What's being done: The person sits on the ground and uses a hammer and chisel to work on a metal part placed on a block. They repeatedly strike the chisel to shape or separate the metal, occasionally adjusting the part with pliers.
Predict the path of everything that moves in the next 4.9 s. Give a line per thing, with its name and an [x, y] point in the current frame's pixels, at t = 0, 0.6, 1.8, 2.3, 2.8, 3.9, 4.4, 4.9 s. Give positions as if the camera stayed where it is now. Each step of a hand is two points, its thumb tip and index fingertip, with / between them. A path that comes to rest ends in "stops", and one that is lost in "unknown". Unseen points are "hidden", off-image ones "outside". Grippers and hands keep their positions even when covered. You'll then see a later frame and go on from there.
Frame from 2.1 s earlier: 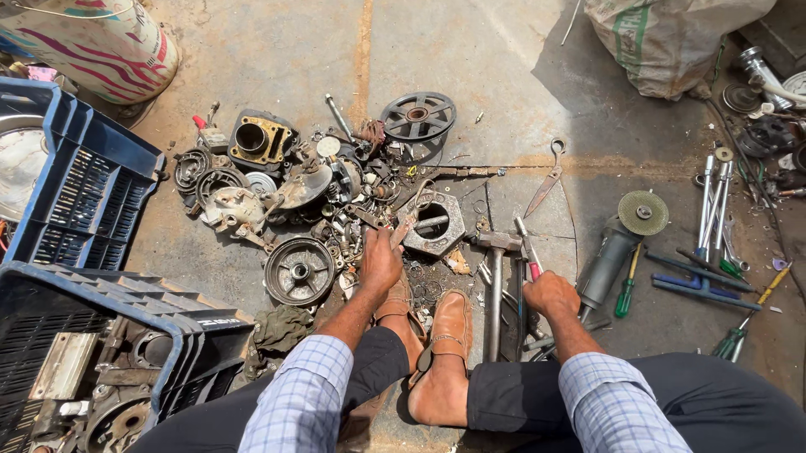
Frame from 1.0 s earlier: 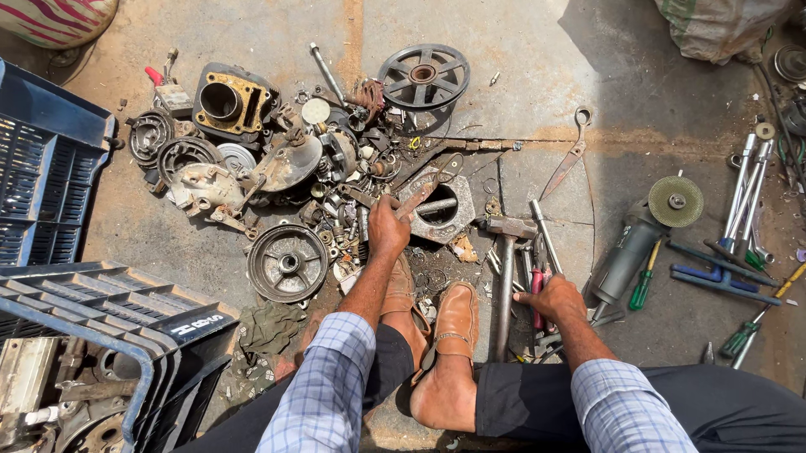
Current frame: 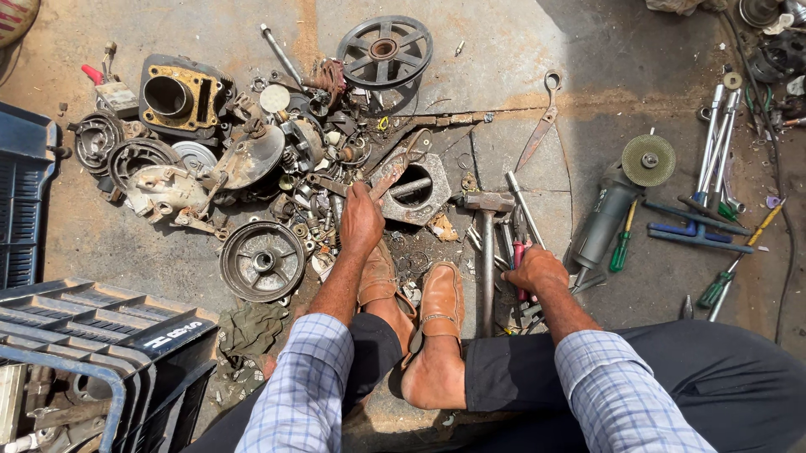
rusty scissor half: [390, 175] [376, 171] [351, 214] [357, 212] [403, 196] [393, 191] [388, 189] [379, 194]
red-handled pliers: [520, 249] [525, 249] [510, 264] stops
metal-handled hammer: [487, 237] [487, 237] [487, 237] [487, 237] [487, 237] [489, 236] [484, 221] [445, 197]
left hand: [376, 203]/[366, 190] [367, 192]/[374, 197] [360, 235]/[351, 243] [363, 228]/[347, 229] [393, 220]/[379, 213] [374, 210]/[364, 200] [371, 208]/[349, 193] [363, 228]/[323, 199]
right hand: [504, 278]/[534, 262] [511, 274]/[537, 268] [421, 241]/[427, 214] [410, 240]/[416, 209] [410, 284]/[427, 254] [474, 271]/[501, 258] [456, 254]/[471, 248] [438, 215]/[453, 208]

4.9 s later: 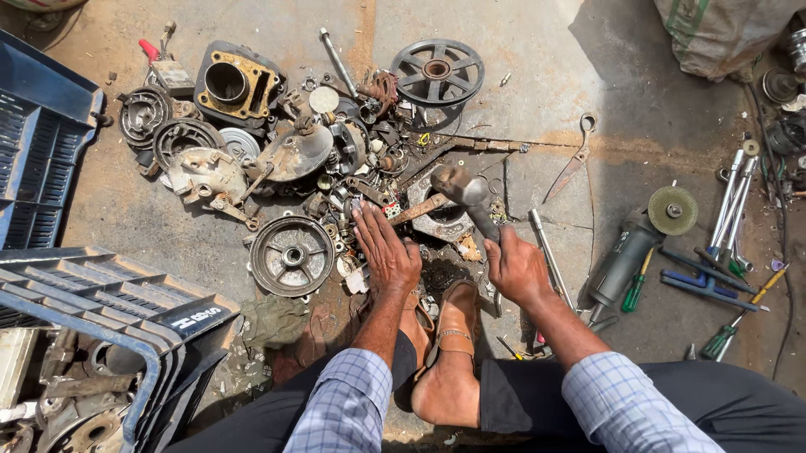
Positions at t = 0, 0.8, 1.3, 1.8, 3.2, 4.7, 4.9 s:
metal-handled hammer: [480, 219] [473, 224] [466, 221] [475, 226] [503, 246] stops
left hand: [404, 237]/[372, 205] [406, 233]/[401, 212] [403, 232]/[403, 214] [409, 230]/[401, 213] [404, 211]/[404, 211] [407, 224]/[405, 204] [409, 227]/[406, 207]
right hand: [486, 235]/[498, 231] [483, 256]/[498, 267] [475, 251]/[492, 257] [482, 251]/[486, 267] [484, 270]/[490, 275] [483, 275]/[495, 278] [485, 281]/[506, 286]

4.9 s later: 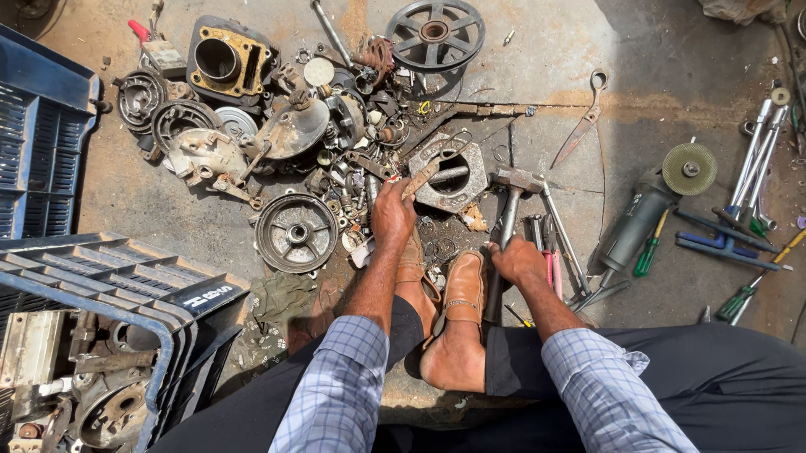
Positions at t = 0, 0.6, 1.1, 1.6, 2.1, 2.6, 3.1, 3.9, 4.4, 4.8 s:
rusty scissor half: [424, 174] [427, 173] [428, 172] [428, 179] [441, 219] [454, 219] [444, 178] [429, 158] [459, 171] [458, 176]
metal-handled hammer: [510, 214] [508, 215] [509, 215] [509, 216] [508, 234] stops
left hand: [411, 196]/[407, 175] [411, 194]/[411, 173] [412, 193]/[409, 172] [417, 196]/[400, 172] [389, 229]/[369, 210] [431, 253]/[418, 232] [413, 187]/[413, 186] [464, 202]/[420, 168] [436, 212]/[445, 166] [433, 224]/[421, 184]
right hand: [490, 247]/[512, 251] [490, 247]/[512, 252] [490, 248]/[511, 256] [491, 254]/[517, 259] [488, 355]/[513, 336] outside/[537, 427] [501, 369]/[513, 343] [508, 369]/[517, 346] [505, 379]/[517, 357] [500, 383]/[509, 359]

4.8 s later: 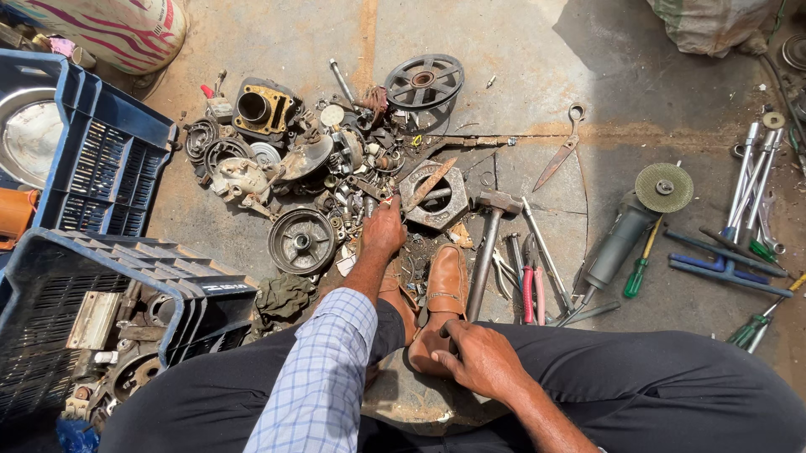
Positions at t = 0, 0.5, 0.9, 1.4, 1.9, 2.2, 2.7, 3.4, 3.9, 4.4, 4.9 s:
rusty scissor half: [427, 186] [420, 191] [408, 199] [405, 200] [410, 199] [411, 197] [405, 203] [403, 203] [405, 204] [410, 197] [410, 197]
steel chisel: [709, 343] [709, 343] [709, 343] [709, 343] [709, 343] [709, 343] [709, 343] [709, 343] [709, 343] [709, 343] [696, 369]
left hand: [405, 227]/[396, 194] [394, 234]/[391, 207] [383, 233]/[385, 209] [389, 231]/[384, 210] [394, 232]/[390, 210] [396, 233]/[393, 210] [390, 232]/[377, 209] [385, 230]/[378, 207] [389, 232]/[383, 208] [476, 315]/[451, 301] [440, 320]/[432, 303]
right hand: [437, 358]/[451, 340] [418, 387]/[436, 365] [379, 424]/[395, 396] [370, 408]/[386, 381] [381, 407]/[400, 384] [391, 402]/[409, 382] [410, 361]/[427, 345] [402, 117]/[412, 113] [398, 126]/[413, 113] [400, 130]/[422, 107] [681, 394]/[719, 393]

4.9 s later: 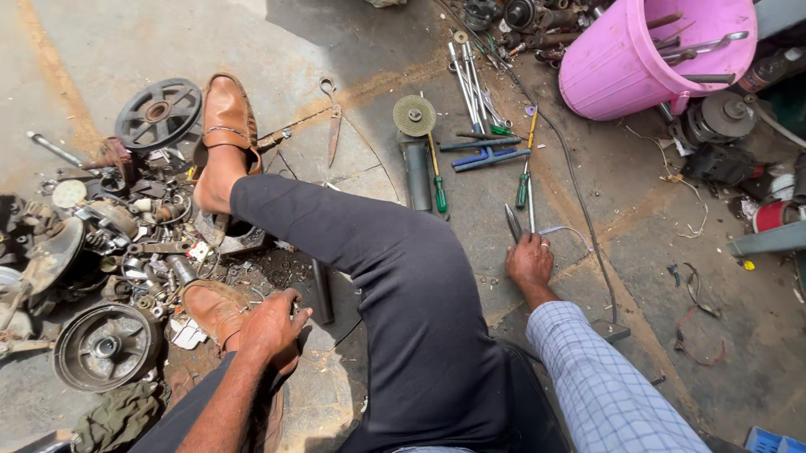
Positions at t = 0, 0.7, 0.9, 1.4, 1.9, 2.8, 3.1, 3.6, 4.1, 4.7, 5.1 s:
metal-handled hammer: [321, 282] [321, 282] [321, 282] [286, 240] [282, 239] [328, 304] [325, 300] [323, 306] [321, 310] [319, 311] [329, 306]
steel chisel: [514, 226] [397, 104] [240, 195] [146, 267] [154, 274] [161, 249] [168, 230] [171, 225] [171, 223] [176, 217] [182, 212]
left hand: [307, 310]/[293, 300] [291, 222]/[249, 179] [254, 212]/[215, 186] [140, 258]/[154, 262] [148, 270]/[158, 270] [171, 249]/[160, 246] [177, 226]/[169, 223] [180, 218]/[169, 215] [180, 222]/[164, 216] [185, 215]/[172, 211] [192, 210]/[180, 206]
right hand: [503, 245]/[521, 228] [412, 129]/[395, 76] [241, 213]/[166, 172] [188, 234]/[201, 199] [162, 210]/[174, 186] [315, 345]/[319, 348] [304, 319]/[300, 322] [299, 308]/[297, 313] [294, 314]/[295, 318] [289, 316]/[291, 320] [299, 308]/[300, 310]

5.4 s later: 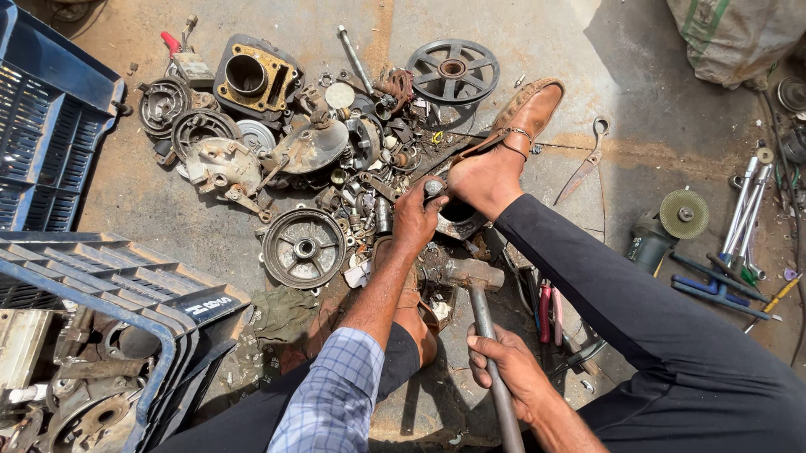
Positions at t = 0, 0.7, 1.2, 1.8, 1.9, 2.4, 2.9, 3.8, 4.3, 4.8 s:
metal-handled hammer: [484, 321] [474, 212] [529, 272] [526, 271] [525, 270] [520, 270] [514, 257] [530, 244] [533, 246] [525, 247]
steel chisel: [433, 191] [440, 196] [420, 177] [423, 179] [424, 178] [424, 180] [444, 187] [423, 176] [427, 178] [434, 182]
left hand: [448, 198]/[440, 180] [442, 198]/[450, 180] [434, 183]/[431, 176] [438, 186]/[434, 179] [439, 186]/[432, 178] [443, 188]/[433, 175] [453, 198]/[440, 175] [440, 186]/[430, 175] [442, 186]/[434, 177] [447, 191]/[440, 181]
right hand: [472, 338]/[473, 338] [481, 231]/[498, 238] [533, 290]/[516, 304] [532, 288]/[514, 305] [530, 289]/[513, 305] [523, 288]/[507, 304] [517, 274]/[506, 290] [526, 263]/[524, 285] [532, 264]/[523, 282] [526, 268]/[518, 287]

